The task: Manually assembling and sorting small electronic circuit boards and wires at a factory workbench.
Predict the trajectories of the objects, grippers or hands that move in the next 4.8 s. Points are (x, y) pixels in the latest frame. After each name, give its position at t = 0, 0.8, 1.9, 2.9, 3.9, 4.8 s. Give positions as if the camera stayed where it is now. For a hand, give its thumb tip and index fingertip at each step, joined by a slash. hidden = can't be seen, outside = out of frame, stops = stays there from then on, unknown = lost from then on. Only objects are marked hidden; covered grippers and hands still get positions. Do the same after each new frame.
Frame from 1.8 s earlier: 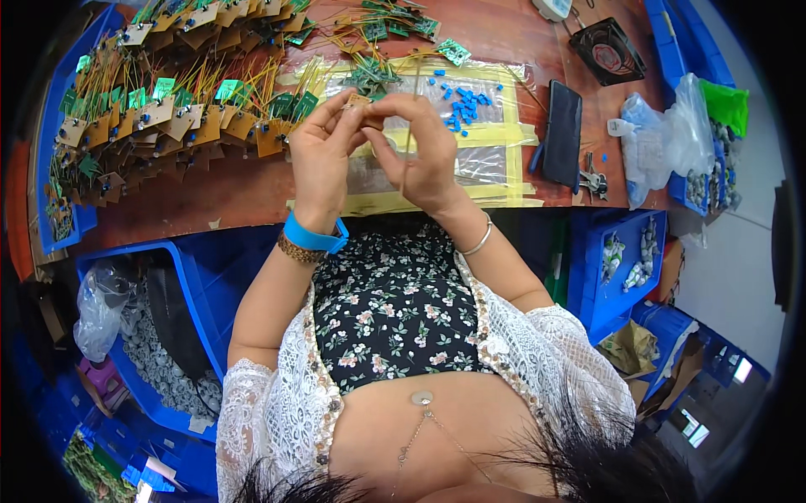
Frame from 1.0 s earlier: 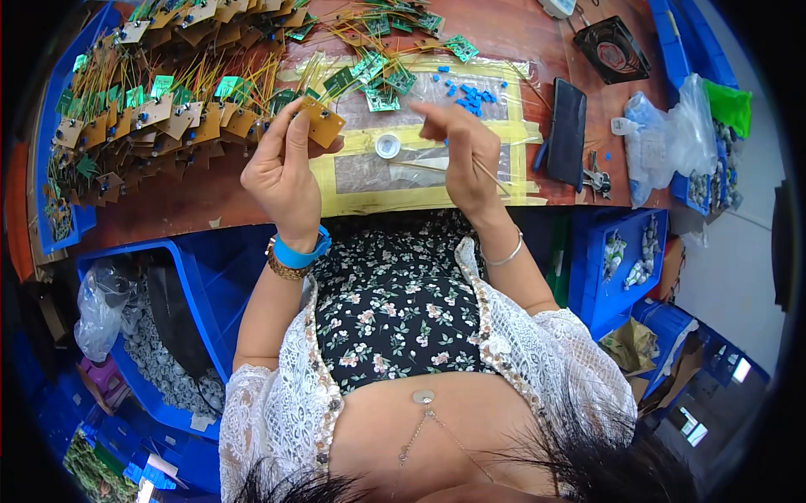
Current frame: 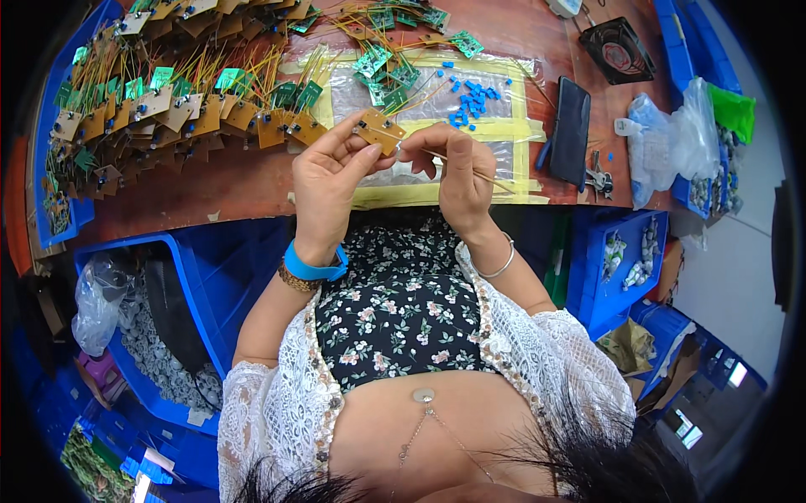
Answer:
thin wooden stick: (451, 162) (494, 163) (458, 155) (446, 172) hidden (473, 174)
brown circuit board wired to a green board: (379, 131) (376, 129) (404, 144) (404, 155) (256, 115) (260, 116)
left hand: (376, 146)/(369, 110) (375, 143)/(365, 108) (404, 159)/(403, 122) (401, 162)/(406, 131) (243, 116)/(236, 97) (344, 106)/(337, 82)
right hand: (467, 134)/(407, 148) (491, 123)/(471, 116) (408, 146)/(420, 121) (417, 149)/(420, 133) (418, 91)/(425, 70) (443, 117)/(416, 110)

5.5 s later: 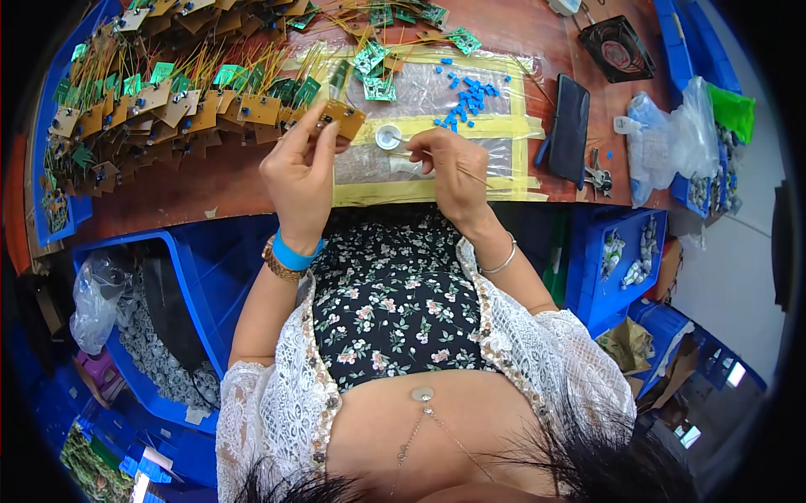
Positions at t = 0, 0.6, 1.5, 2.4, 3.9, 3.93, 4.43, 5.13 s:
thin wooden stick: (453, 166) (439, 158) (449, 100) (415, 165) (427, 156) (434, 143) (409, 98) (469, 171)
brown circuit board wired to a green board: (341, 119) (374, 133) (364, 132) (381, 136) (330, 120) (305, 112) (238, 102) (236, 99)
left hand: (333, 125)/(327, 96) (371, 147)/(369, 116) (361, 146)/(354, 113) (383, 146)/(383, 115) (315, 120)/(325, 102) (293, 114)/(302, 95) (226, 106)/(220, 91) (330, 107)/(320, 83)
right hand: (437, 135)/(413, 144) (424, 138)/(397, 150) (446, 75)/(444, 66) (399, 138)/(396, 126) (391, 110)/(390, 99) (394, 103)/(395, 91) (400, 83)/(403, 63) (448, 122)/(405, 119)

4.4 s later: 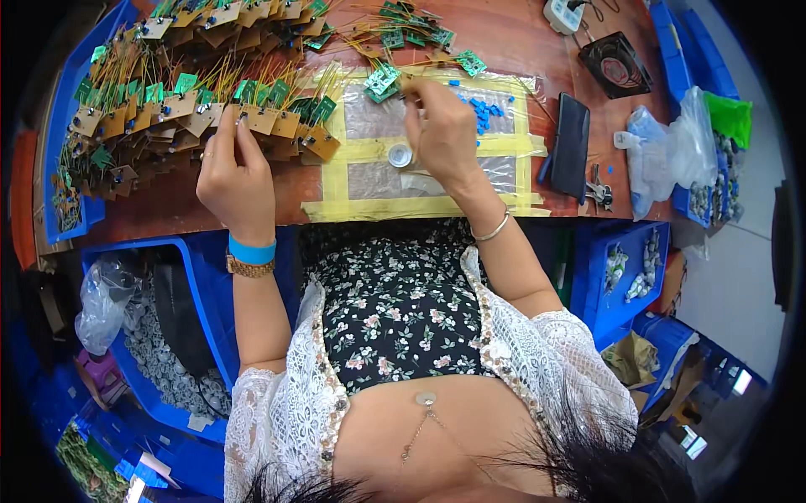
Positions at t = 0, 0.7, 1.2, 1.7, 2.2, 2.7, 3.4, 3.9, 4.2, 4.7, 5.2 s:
thin wooden stick: (419, 119) (475, 189) (454, 181) (456, 181) (461, 200) (466, 110) (466, 134) (458, 136) (455, 199) (434, 196) (438, 196)
brown circuit board wired to a green board: hidden (350, 131) (351, 142) (387, 153) (386, 153) (377, 148) (381, 148) (363, 140) (392, 156) (398, 161) (399, 164)
small blue button cap: hidden hidden hidden hidden hidden hidden hidden (441, 110) (408, 154) (401, 155) (396, 158)
left hand: (246, 123)/(241, 107) (346, 128)/(336, 104) (343, 136)/(339, 114) (384, 166)/(379, 133) (384, 166)/(378, 133) (377, 162)/(370, 128) (378, 160)/(373, 130) (361, 153)/(353, 122) (387, 168)/(381, 133) (403, 173)/(402, 142) (403, 173)/(402, 143)
right hand: (410, 106)/(414, 86) (456, 143)/(415, 141) (435, 150)/(416, 161) (466, 152)/(414, 167) (434, 166)/(420, 161) (457, 82)/(455, 73) (454, 110)/(455, 93) (448, 114)/(450, 103) (426, 156)/(428, 142) (415, 163)/(413, 147) (413, 163)/(410, 149)

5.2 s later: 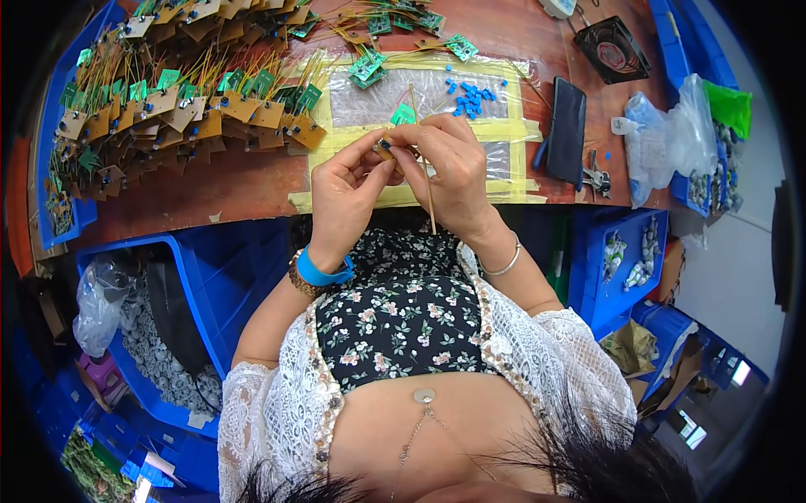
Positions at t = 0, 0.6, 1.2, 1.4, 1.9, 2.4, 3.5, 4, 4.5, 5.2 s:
thin wooden stick: (428, 182) (433, 172) (391, 82) (438, 75) (424, 173) (444, 169) (435, 182) (467, 99) (455, 178) (427, 178)
brown circuit board wired to a green board: (388, 151) (332, 193) (274, 181) stops
brown circuit board wired to a green board: hidden hidden hidden (399, 54) (353, 125) (334, 139) (377, 144) (373, 144) (380, 144) (389, 158)
small blue button cap: (384, 145) (319, 159) (268, 174) stops
left hand: (392, 160)/(390, 129) (319, 184)/(327, 168) (262, 181)/(260, 164) (281, 174)/(278, 153) (351, 124)/(342, 98) (323, 136)/(321, 116) (373, 158)/(370, 127) (368, 155)/(362, 125) (375, 155)/(372, 124) (386, 164)/(388, 134)
right hand: (402, 149)/(398, 135) (396, 138)/(398, 126) (373, 71)/(384, 45) (396, 69)/(412, 46) (386, 150)/(395, 124) (423, 139)/(408, 148) (398, 164)/(392, 162) (462, 66)/(462, 58) (412, 138)/(412, 129) (401, 149)/(400, 139)

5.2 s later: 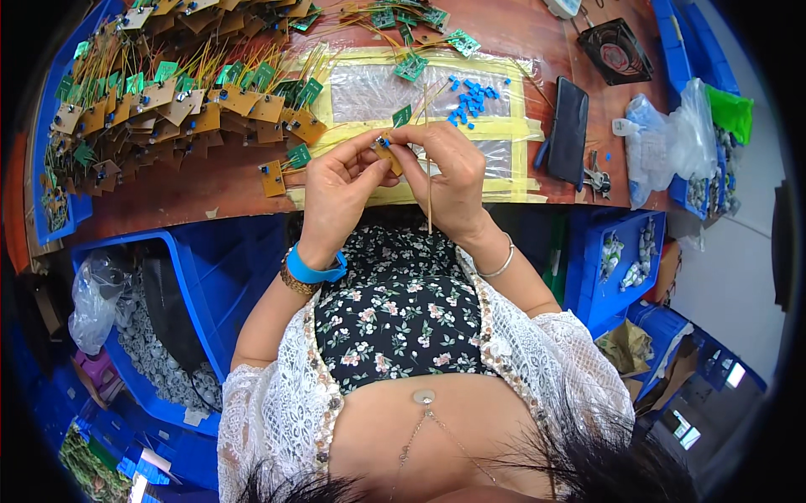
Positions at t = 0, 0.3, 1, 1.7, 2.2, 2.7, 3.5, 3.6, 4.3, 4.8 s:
thin wooden stick: (428, 176) (428, 176) (423, 89) (435, 175) (445, 170) (448, 170) (488, 151) (489, 138) (422, 187) (421, 172)
brown circuit board wired to a green board: (390, 155) (390, 158) (277, 173) (270, 174) stops
brown circuit board wired to a green board: hidden hidden hidden (346, 116) (336, 139) (374, 146) (367, 143) (368, 142) (375, 140) (379, 147)
small blue button cap: (384, 143) (381, 144) (319, 154) (263, 166) stops
left hand: (387, 161)/(389, 130) (385, 154)/(390, 131) (266, 169)/(269, 154) (343, 126)/(333, 99) (320, 138)/(320, 119) (369, 155)/(365, 124) (364, 153)/(361, 120) (365, 153)/(362, 119) (376, 155)/(373, 123) (383, 155)/(383, 126)
right hand: (403, 146)/(402, 136) (401, 147)/(400, 137) (411, 74)/(421, 55) (402, 128)/(383, 121) (423, 136)/(407, 148) (452, 138)/(399, 155) (451, 107)/(446, 100) (459, 92)/(456, 85) (397, 149)/(395, 141) (397, 144)/(400, 135)

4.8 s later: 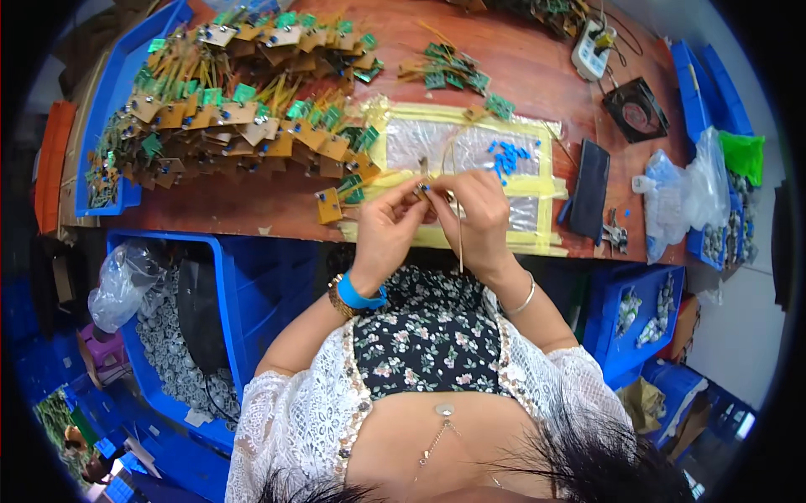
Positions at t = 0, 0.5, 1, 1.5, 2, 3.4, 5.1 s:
thin wooden stick: (458, 220) (463, 227) (457, 233) (511, 127) (461, 234) (483, 221) (460, 235)
brown circuit board wired to a green board: (424, 195) (427, 203) (429, 201) (326, 196) stops
brown circuit board wired to a green board: (476, 114) (476, 114) (476, 114) (476, 114) (426, 161) (423, 194) (423, 194)
small blue button cap: (424, 187) (425, 192) (390, 190) (354, 189) (319, 188) stops
left hand: (426, 202)/(428, 176) (424, 203)/(430, 179) (419, 195)/(431, 186) (320, 194)/(325, 179) (392, 197)/(392, 170) (419, 203)/(416, 175) (424, 204)/(426, 173)
right hand: (440, 193)/(443, 186) (440, 198)/(441, 187) (437, 202)/(437, 194) (506, 105)/(513, 95) (449, 174)/(449, 171) (486, 196)/(444, 203) (438, 201)/(437, 191)

